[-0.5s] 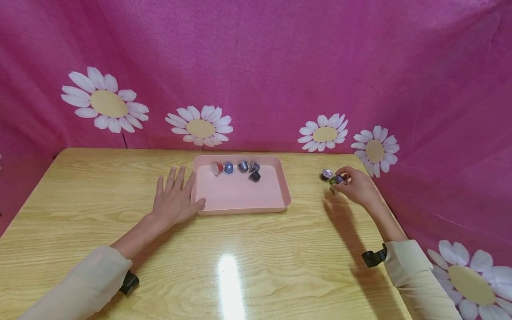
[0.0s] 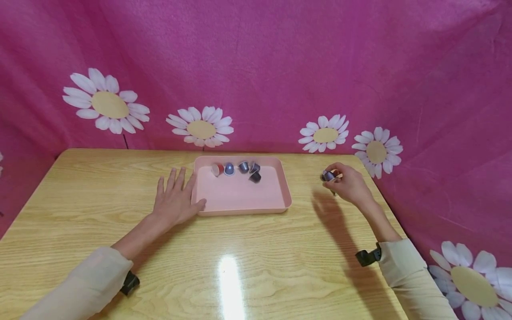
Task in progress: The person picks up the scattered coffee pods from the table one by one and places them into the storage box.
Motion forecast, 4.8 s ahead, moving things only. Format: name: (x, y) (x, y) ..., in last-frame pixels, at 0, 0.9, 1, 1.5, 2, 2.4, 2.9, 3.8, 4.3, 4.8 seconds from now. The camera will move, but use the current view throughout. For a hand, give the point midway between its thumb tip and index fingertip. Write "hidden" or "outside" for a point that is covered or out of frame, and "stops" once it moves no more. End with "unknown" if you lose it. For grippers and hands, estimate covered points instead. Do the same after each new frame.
dark blue coffee pod: (329, 176) (297, 165) (292, 165) (267, 169) (252, 173) (248, 174) stops
right hand: (325, 177) (294, 168) (290, 167) (266, 171) (252, 175) (248, 173) stops

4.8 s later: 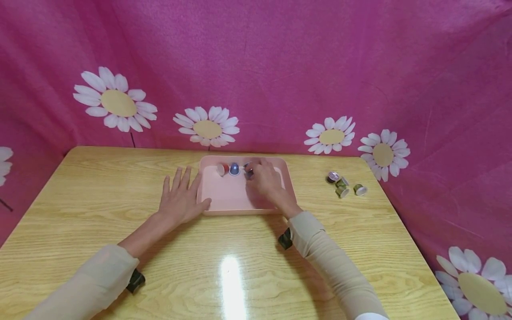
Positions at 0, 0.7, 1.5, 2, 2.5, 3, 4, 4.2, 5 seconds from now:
olive green coffee pod: (342, 191) (342, 191) (342, 191) (342, 191) (342, 191) (342, 190) (343, 191) (340, 191) (323, 180)
right hand: (252, 175) (268, 168) (313, 171) (335, 181) (341, 188) (339, 189) (342, 191) (338, 191) (322, 180)

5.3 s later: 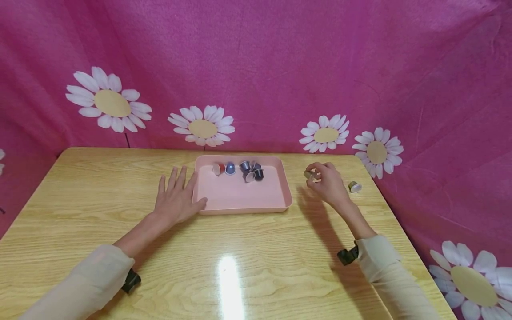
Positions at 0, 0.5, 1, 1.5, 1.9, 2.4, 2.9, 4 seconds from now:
olive green coffee pod: (310, 175) (291, 171) (265, 170) (249, 173) (242, 174) (239, 174) stops
right hand: (309, 175) (291, 172) (267, 171) (251, 174) (243, 175) stops

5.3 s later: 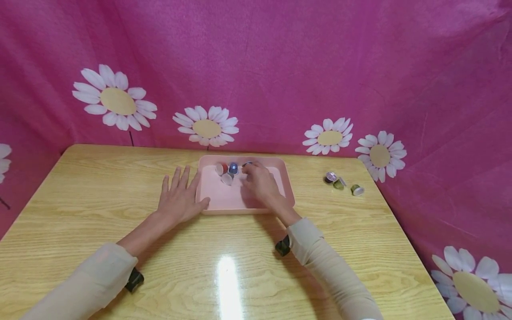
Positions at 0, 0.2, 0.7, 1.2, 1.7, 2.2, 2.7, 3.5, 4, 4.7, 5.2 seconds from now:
olive green coffee pod: (357, 190) (357, 190) (357, 190) (357, 190) (357, 190) hidden hidden (355, 188) (355, 189) (357, 181) (342, 171)
right hand: (247, 176) (249, 175) (261, 169) (280, 167) (311, 170) (342, 176) (350, 180) (353, 188) (353, 188) (352, 181) (337, 172)

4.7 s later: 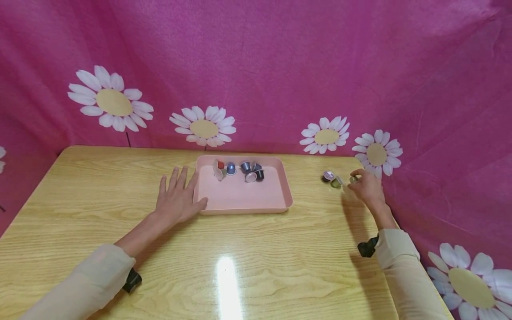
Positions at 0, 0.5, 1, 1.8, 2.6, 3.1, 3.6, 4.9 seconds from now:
olive green coffee pod: (354, 180) (339, 170) (316, 165) (274, 165) (245, 170) (241, 173) (238, 174) (235, 175)
right hand: (349, 180) (334, 171) (311, 166) (271, 167) (244, 172) (239, 173) stops

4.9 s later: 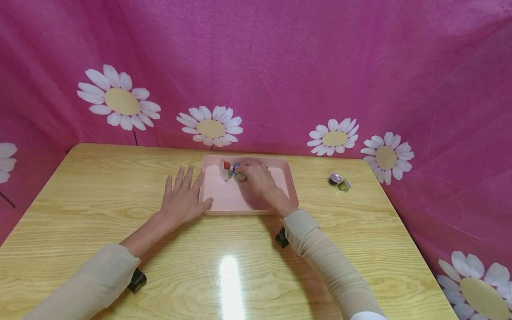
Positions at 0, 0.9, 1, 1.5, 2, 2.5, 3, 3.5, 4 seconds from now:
right hand: (243, 174) (242, 176) (242, 176) (244, 173) (261, 167) (294, 163) (321, 168) (341, 176) (342, 178)

